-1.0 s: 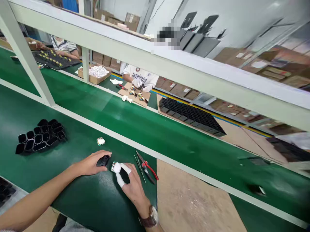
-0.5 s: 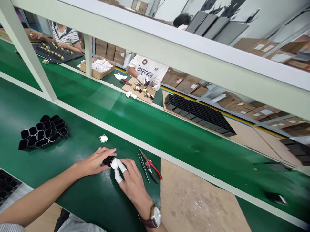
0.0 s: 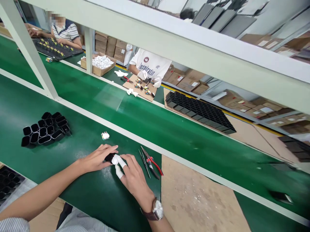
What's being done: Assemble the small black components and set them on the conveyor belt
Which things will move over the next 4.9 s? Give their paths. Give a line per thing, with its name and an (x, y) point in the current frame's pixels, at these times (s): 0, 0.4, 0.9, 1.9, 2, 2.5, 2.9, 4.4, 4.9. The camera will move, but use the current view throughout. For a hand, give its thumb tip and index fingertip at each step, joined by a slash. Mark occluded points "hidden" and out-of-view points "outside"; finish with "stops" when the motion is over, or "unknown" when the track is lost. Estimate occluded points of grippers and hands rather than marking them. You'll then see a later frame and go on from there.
black plastic shell: (109, 158) (111, 159) (115, 159) (128, 168) (128, 169) (145, 161) (119, 112) (173, 145) (173, 145)
black plastic shell: (65, 129) (65, 129) (65, 129) (65, 129) (65, 129) (65, 129) (65, 129) (110, 152) (114, 156)
white plug insert: (105, 135) (105, 135) (105, 135) (105, 135) (105, 135) (105, 135) (105, 135) (124, 155) (122, 158)
left hand: (111, 162)/(119, 146) (111, 165)/(119, 148) (111, 162)/(115, 161) (113, 164)/(117, 160) (113, 164)/(118, 159) (113, 145)/(113, 143) (113, 112)/(111, 111) (113, 160)/(117, 142) (113, 159)/(120, 145)
right hand: (121, 166)/(116, 161) (118, 166)/(114, 157) (117, 164)/(113, 157) (132, 163)/(130, 155) (134, 165)/(132, 156) (129, 163)/(126, 157) (131, 162)/(127, 159) (127, 160)/(129, 150) (126, 164)/(124, 156)

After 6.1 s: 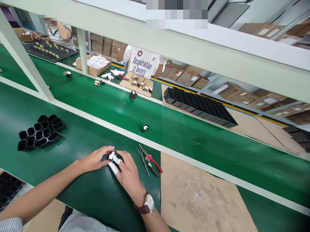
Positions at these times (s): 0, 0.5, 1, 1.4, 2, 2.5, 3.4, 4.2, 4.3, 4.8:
metal tweezers: (143, 162) (137, 154) (121, 157) (131, 163) (131, 161) (122, 161) (122, 160) stops
right hand: (113, 163)/(111, 156) (138, 165)/(134, 156) (125, 162)/(121, 154) (123, 162)/(120, 154) (116, 163)/(112, 154) (128, 169)/(122, 161) (130, 170)/(124, 171) (129, 164)/(123, 161) (129, 163)/(123, 162) (128, 165)/(123, 164)

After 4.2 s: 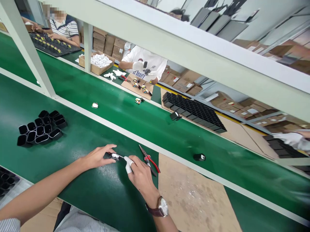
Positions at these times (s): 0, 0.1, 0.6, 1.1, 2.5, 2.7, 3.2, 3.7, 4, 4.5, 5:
black plastic shell: (112, 157) (113, 157) (112, 156) (113, 156) (114, 160) (114, 160) (114, 161) (114, 161) (115, 160) (115, 159) (119, 159)
metal tweezers: (123, 158) (123, 158) (122, 158) (121, 159) (121, 166) (121, 166) (121, 165) (121, 164) (127, 160) (145, 161) (145, 161)
white plug insert: (95, 105) (95, 105) (95, 105) (95, 105) (95, 105) (95, 105) (95, 105) (95, 105) (95, 105) (150, 132) (116, 141)
left hand: (114, 161)/(117, 146) (114, 161)/(117, 146) (114, 161)/(117, 146) (114, 161)/(117, 147) (118, 169)/(119, 156) (118, 169)/(118, 156) (117, 170)/(119, 156) (117, 170)/(119, 156) (116, 168)/(119, 156) (113, 162)/(115, 154) (114, 163)/(119, 161)
right hand: (131, 163)/(124, 160) (131, 163)/(125, 162) (130, 164)/(124, 163) (130, 166)/(124, 167) (131, 175)/(125, 176) (130, 174)/(124, 175) (131, 174)/(126, 175) (131, 172)/(125, 172) (135, 166)/(130, 159) (147, 141)/(153, 135) (116, 143)/(114, 135)

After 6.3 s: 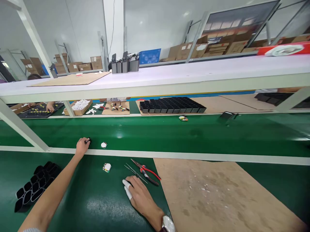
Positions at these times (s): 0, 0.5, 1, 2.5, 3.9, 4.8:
white plug insert: (107, 168) (106, 167) (104, 170) (109, 175) (98, 182) (100, 182)
white plug insert: (104, 145) (106, 146) (93, 167) stops
left hand: (92, 139)/(89, 140) (107, 150)/(107, 141) (61, 170)/(59, 168) (105, 190)/(106, 171) stops
right hand: (130, 187)/(123, 183) (108, 174)/(107, 165) (113, 174)/(106, 168) (117, 180)/(112, 169) (109, 187)/(102, 173) (109, 187)/(103, 176)

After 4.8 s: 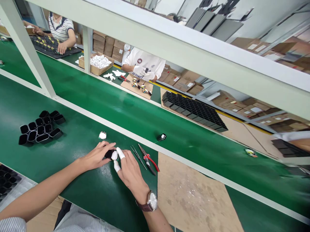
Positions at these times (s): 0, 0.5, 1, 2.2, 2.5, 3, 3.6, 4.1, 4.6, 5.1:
metal tweezers: (139, 158) (139, 158) (139, 158) (125, 161) (123, 159) (122, 160) (129, 158) (135, 164) (134, 163) (127, 158)
black plastic shell: (109, 154) (111, 156) (110, 156) (111, 159) (110, 158) (110, 158) (116, 159) (116, 159) (118, 161) (121, 160)
left hand: (109, 158)/(117, 143) (112, 161)/(118, 145) (110, 162)/(117, 145) (115, 162)/(116, 157) (115, 162)/(116, 157) (115, 162)/(115, 157) (114, 162)/(119, 159) (110, 150)/(111, 150) (101, 137)/(96, 141) (114, 163)/(120, 156)
right hand: (118, 160)/(115, 149) (120, 162)/(117, 151) (114, 163)/(112, 156) (134, 169)/(129, 169) (131, 164)/(125, 164) (129, 166)/(125, 169) (136, 163)/(132, 157) (125, 162)/(123, 154) (114, 165)/(118, 157) (131, 157)/(127, 155)

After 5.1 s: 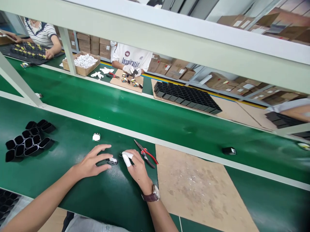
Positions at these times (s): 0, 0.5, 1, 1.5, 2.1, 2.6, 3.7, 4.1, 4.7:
metal tweezers: (123, 157) (124, 156) (124, 157) (131, 148) (132, 148) (136, 158) stops
black plastic shell: (112, 162) (116, 160) (116, 150) (123, 143) (117, 120) stops
white plug insert: (96, 137) (96, 137) (96, 137) (96, 137) (96, 137) (96, 137) (113, 152) (110, 159) (113, 157)
white plug insert: (38, 95) (38, 95) (38, 95) (38, 95) (38, 95) (89, 115) (88, 133) stops
left hand: (109, 165)/(114, 156) (109, 164)/(115, 161) (105, 146)/(104, 144) (105, 134)/(102, 129) (86, 111)/(83, 105) (90, 117)/(89, 110) (103, 159)/(103, 155) (103, 162)/(106, 144) (105, 158)/(109, 143)
right hand: (126, 156)/(121, 154) (125, 157)/(122, 152) (127, 159)/(124, 150) (138, 157)/(131, 151) (131, 159)/(124, 152) (123, 160)/(118, 154) (115, 160)/(116, 148) (113, 163)/(108, 155) (116, 161)/(113, 152)

